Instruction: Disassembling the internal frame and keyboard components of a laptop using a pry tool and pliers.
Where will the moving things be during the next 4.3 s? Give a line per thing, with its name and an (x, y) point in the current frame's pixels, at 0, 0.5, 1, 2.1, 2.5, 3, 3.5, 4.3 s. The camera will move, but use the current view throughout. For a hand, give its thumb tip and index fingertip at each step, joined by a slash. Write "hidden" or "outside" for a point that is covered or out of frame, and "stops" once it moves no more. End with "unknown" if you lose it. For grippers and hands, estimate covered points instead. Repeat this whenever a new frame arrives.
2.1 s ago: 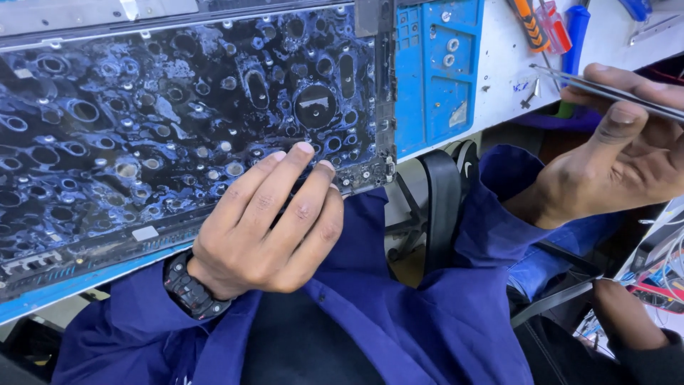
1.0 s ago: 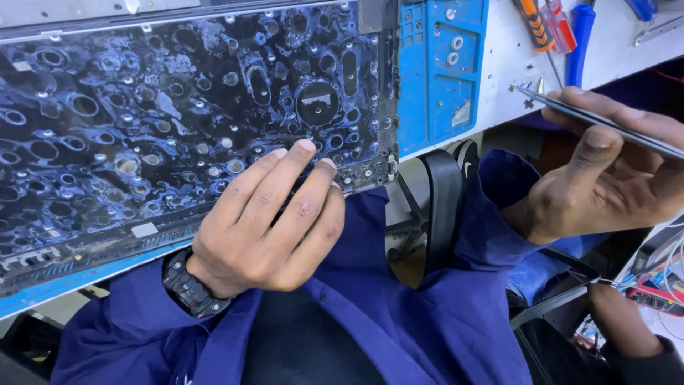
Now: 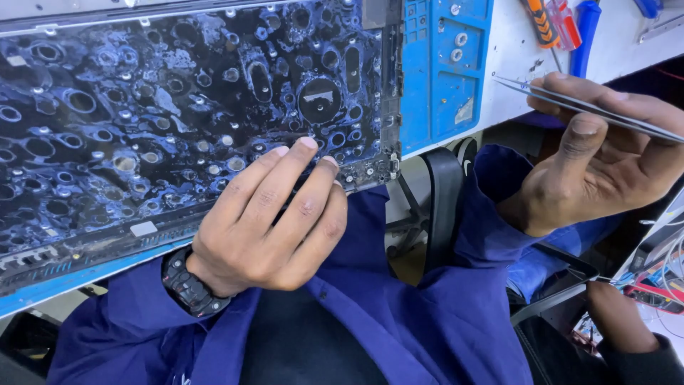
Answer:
metal tweezers: (598, 111) (626, 88) (617, 73) (628, 88) (621, 80) (616, 80) (630, 83) (619, 76)
right hand: (599, 113)/(622, 104) (639, 103)/(653, 81) (632, 89)/(655, 65) (652, 97)/(666, 78) (642, 86)/(654, 76) (635, 89)/(655, 72) (657, 91)/(664, 79) (648, 86)/(656, 72)

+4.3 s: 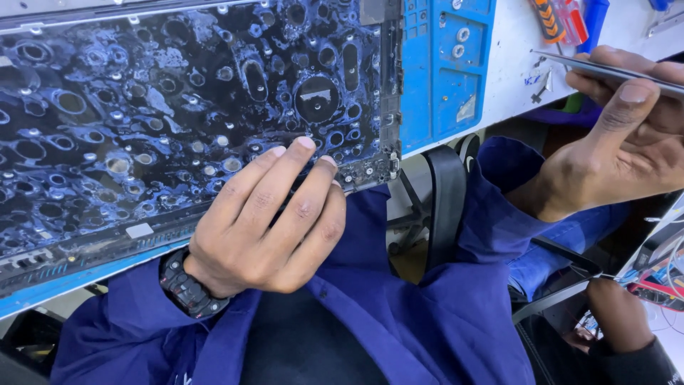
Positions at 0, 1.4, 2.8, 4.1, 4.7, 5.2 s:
right hand: (647, 83)/(655, 69) (641, 92)/(655, 64) outside outside outside outside

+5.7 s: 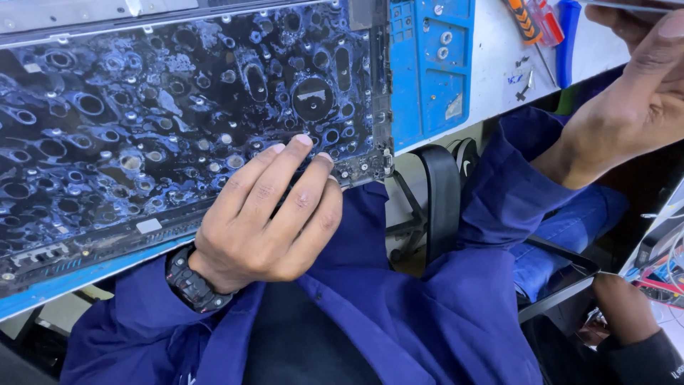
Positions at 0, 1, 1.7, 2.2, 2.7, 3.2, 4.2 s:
metal tweezers: (639, 4) hidden hidden hidden hidden outside hidden
right hand: (675, 24)/outside outside outside outside (665, 4)/outside outside outside

